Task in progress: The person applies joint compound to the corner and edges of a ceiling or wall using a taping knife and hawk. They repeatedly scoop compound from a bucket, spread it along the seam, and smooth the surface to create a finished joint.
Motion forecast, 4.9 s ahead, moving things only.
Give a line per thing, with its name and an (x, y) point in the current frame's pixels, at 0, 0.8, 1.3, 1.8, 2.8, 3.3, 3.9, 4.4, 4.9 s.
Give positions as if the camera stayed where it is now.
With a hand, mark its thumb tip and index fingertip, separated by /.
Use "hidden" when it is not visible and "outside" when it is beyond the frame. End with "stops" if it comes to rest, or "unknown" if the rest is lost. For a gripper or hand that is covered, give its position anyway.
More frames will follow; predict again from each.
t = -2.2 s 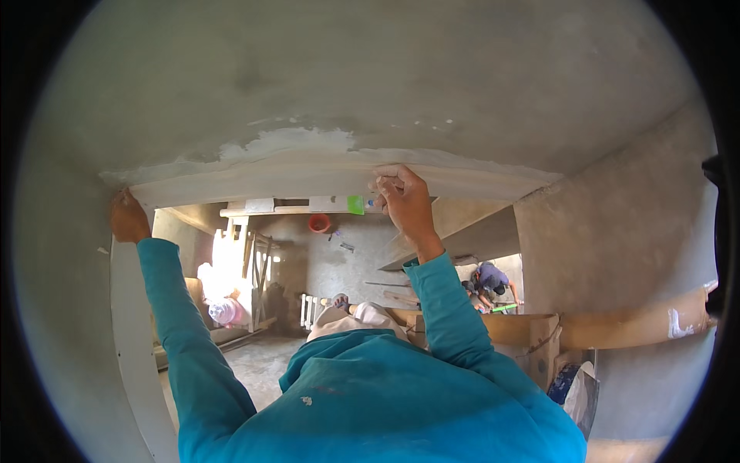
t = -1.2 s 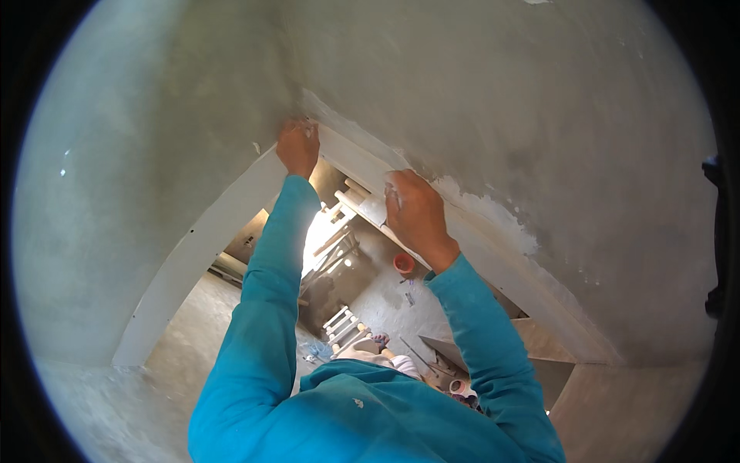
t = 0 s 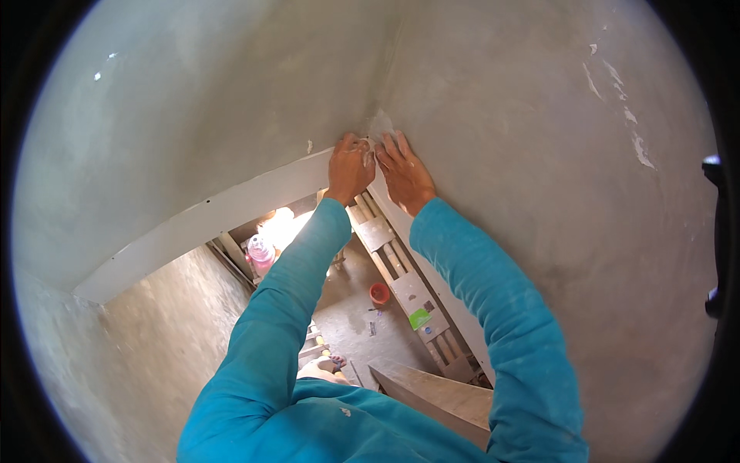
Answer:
left hand: (371, 157)/(368, 148) (367, 147)/(366, 142) (347, 150)/(340, 144) (360, 139)/(344, 130) (354, 133)/(350, 124) (353, 133)/(350, 128) (352, 150)/(349, 145) (361, 150)/(352, 144) (358, 152)/(353, 145)
right hand: (388, 180)/(378, 154) (389, 175)/(381, 151) (358, 179)/(361, 174) (686, 347)/(694, 331) unknown

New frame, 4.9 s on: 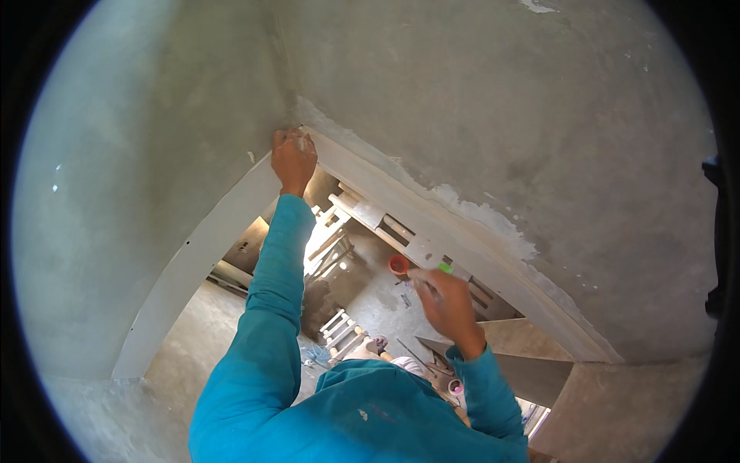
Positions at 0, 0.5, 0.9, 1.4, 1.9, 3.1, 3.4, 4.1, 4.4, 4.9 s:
wide metal scraper blade: outside outside outside outside outside (559, 373) (570, 359) (571, 328) (591, 340) (578, 321)
left hand: (306, 137)/(300, 133) (304, 134)/(299, 130) (288, 133)/(280, 127) (308, 123)/(300, 116) (292, 121)/(283, 114) (294, 122)/(285, 117) (295, 123)/(289, 120) (293, 124)/(285, 118) stops
right hand: (418, 284)/(413, 274) (381, 274)/(382, 267) (528, 391)/(532, 388) unknown

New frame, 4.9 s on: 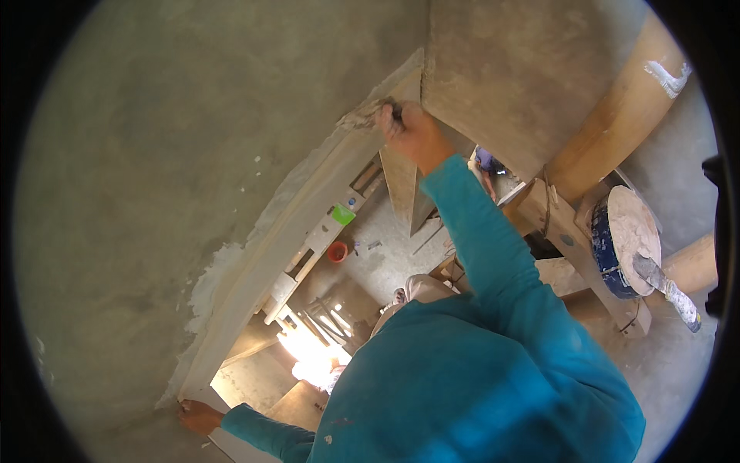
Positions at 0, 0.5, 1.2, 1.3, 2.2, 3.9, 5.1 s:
wide metal scraper blade: (370, 115) (410, 151) (290, 211) (303, 198) (325, 194) (427, 75) (409, 92)
right hand: (403, 104)/(395, 103) (422, 145)/(418, 143) (286, 247)/(286, 217) (310, 244)/(312, 217) (331, 217)/(330, 201) (424, 94)/(429, 90) (438, 89)/(429, 84)

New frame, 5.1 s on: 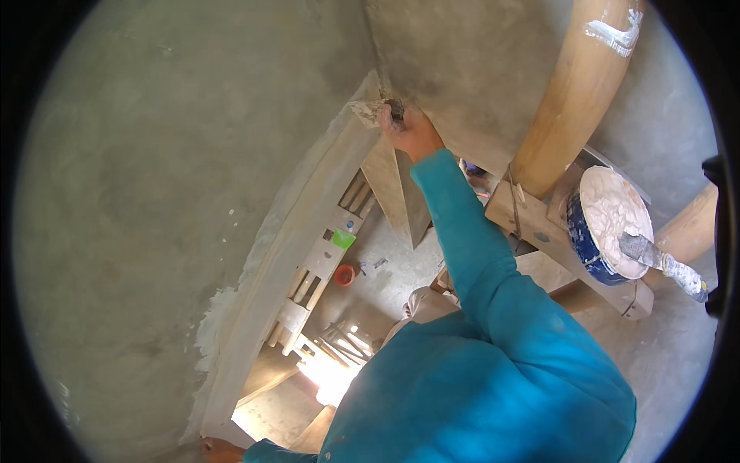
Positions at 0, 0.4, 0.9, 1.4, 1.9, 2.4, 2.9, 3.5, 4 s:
wide metal scraper blade: (375, 112) (390, 91) (385, 99) (395, 121) (390, 104) (386, 102) (386, 109) (375, 110) (373, 122)
right hand: (402, 104)/(392, 101) (415, 102)/(409, 94) (405, 98)/(395, 94) (410, 127)/(400, 123) (389, 135)/(394, 124) (381, 132)/(385, 119) (378, 137)/(382, 125) stops

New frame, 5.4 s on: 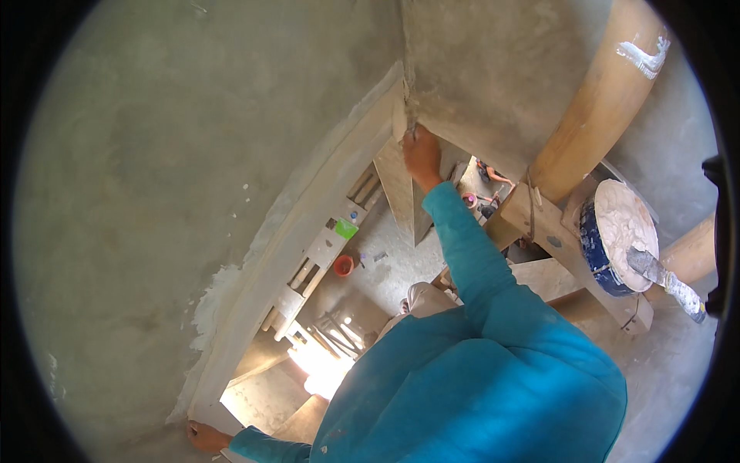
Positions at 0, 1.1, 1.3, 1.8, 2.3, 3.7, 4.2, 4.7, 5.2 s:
wide metal scraper blade: (404, 120) (411, 93) (367, 149) (392, 123) (379, 108) (377, 144) (373, 118) (406, 90) (420, 90)
right hand: (402, 138)/(408, 135) (403, 115)/(407, 109) (369, 163)/(370, 146) (388, 139)/(392, 129) (381, 132)/(385, 119) (378, 162)/(379, 149) (375, 136)/(380, 124) (404, 113)/(406, 108) (425, 104)/(427, 101)

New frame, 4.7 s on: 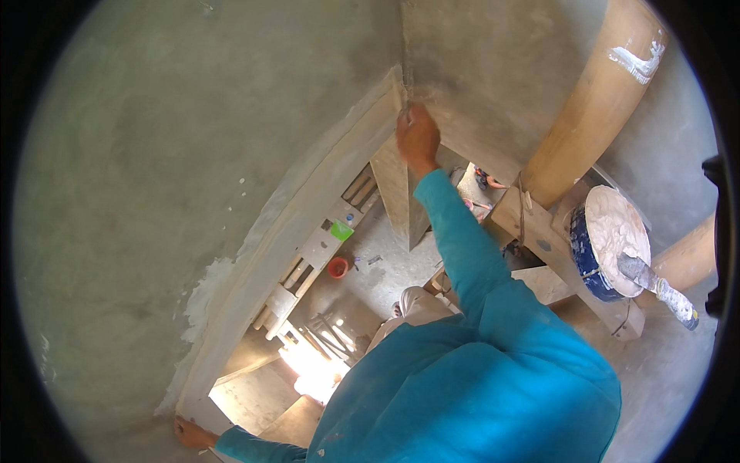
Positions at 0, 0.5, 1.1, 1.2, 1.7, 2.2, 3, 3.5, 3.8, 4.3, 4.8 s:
wide metal scraper blade: (404, 94) (418, 94) (404, 88) (392, 89) (408, 90) (401, 120) (360, 118) (399, 100) (308, 212) (288, 222) (343, 218)
right hand: (401, 116)/(404, 111) (422, 107)/(424, 105) (390, 111)/(396, 103) (381, 115)/(387, 104) (405, 114)/(407, 107) (403, 140)/(406, 135) (358, 138)/(366, 129) (391, 130)/(395, 121) (319, 234)/(314, 216) (290, 242)/(290, 215) (354, 226)/(350, 217)

